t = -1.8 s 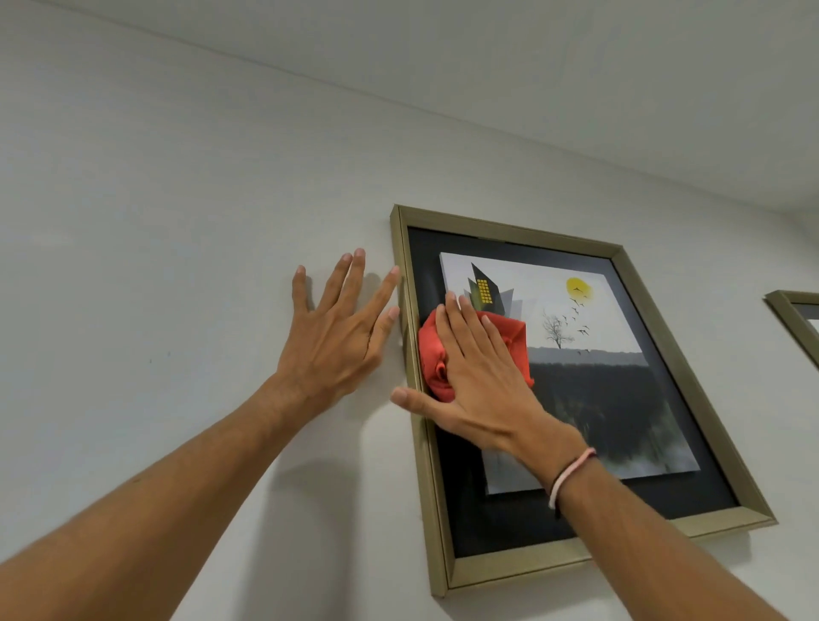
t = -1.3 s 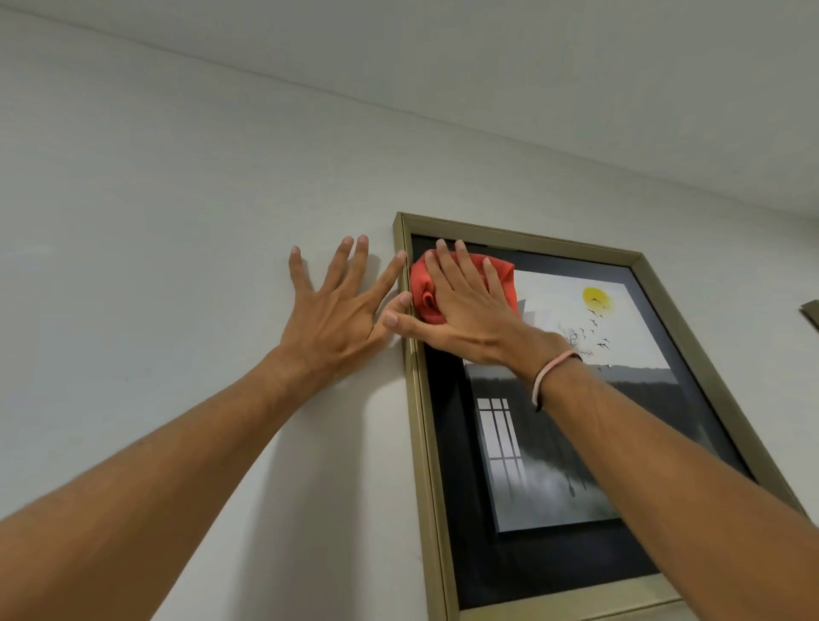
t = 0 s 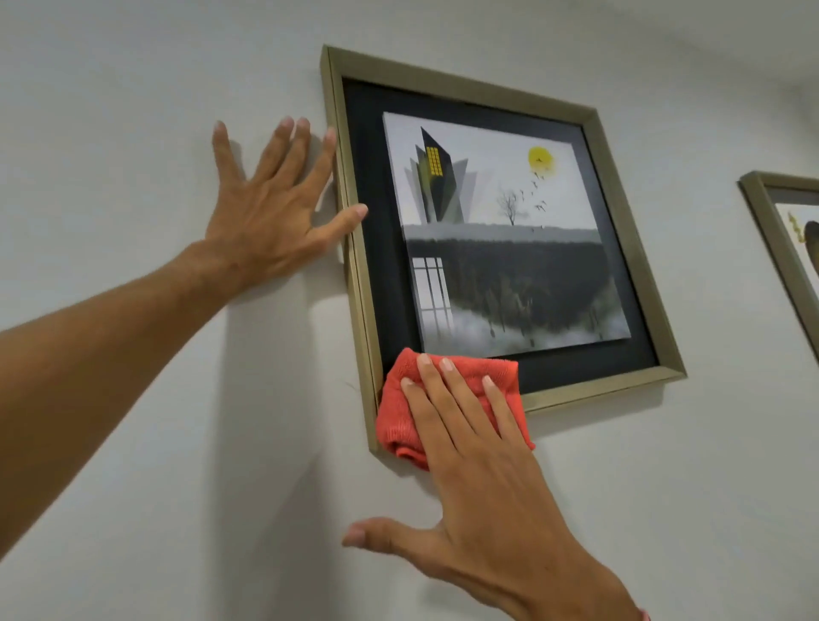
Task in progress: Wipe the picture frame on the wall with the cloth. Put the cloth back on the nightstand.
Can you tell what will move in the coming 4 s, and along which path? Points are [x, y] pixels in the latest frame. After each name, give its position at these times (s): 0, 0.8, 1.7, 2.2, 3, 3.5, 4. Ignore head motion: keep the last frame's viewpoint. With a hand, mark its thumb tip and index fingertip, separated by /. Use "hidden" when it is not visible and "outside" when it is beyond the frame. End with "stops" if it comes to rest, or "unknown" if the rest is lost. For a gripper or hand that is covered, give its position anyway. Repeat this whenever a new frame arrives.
red folded cloth: [453, 407] [486, 406] [497, 417] [432, 439] hidden hidden hidden
left hand: [361, 205]/[329, 123] [362, 207]/[328, 123] [359, 207]/[329, 126] [307, 207]/[304, 168] unknown
right hand: [347, 544]/[410, 367] [382, 492]/[431, 365] [421, 473]/[431, 367] [465, 391]/[435, 353] unknown

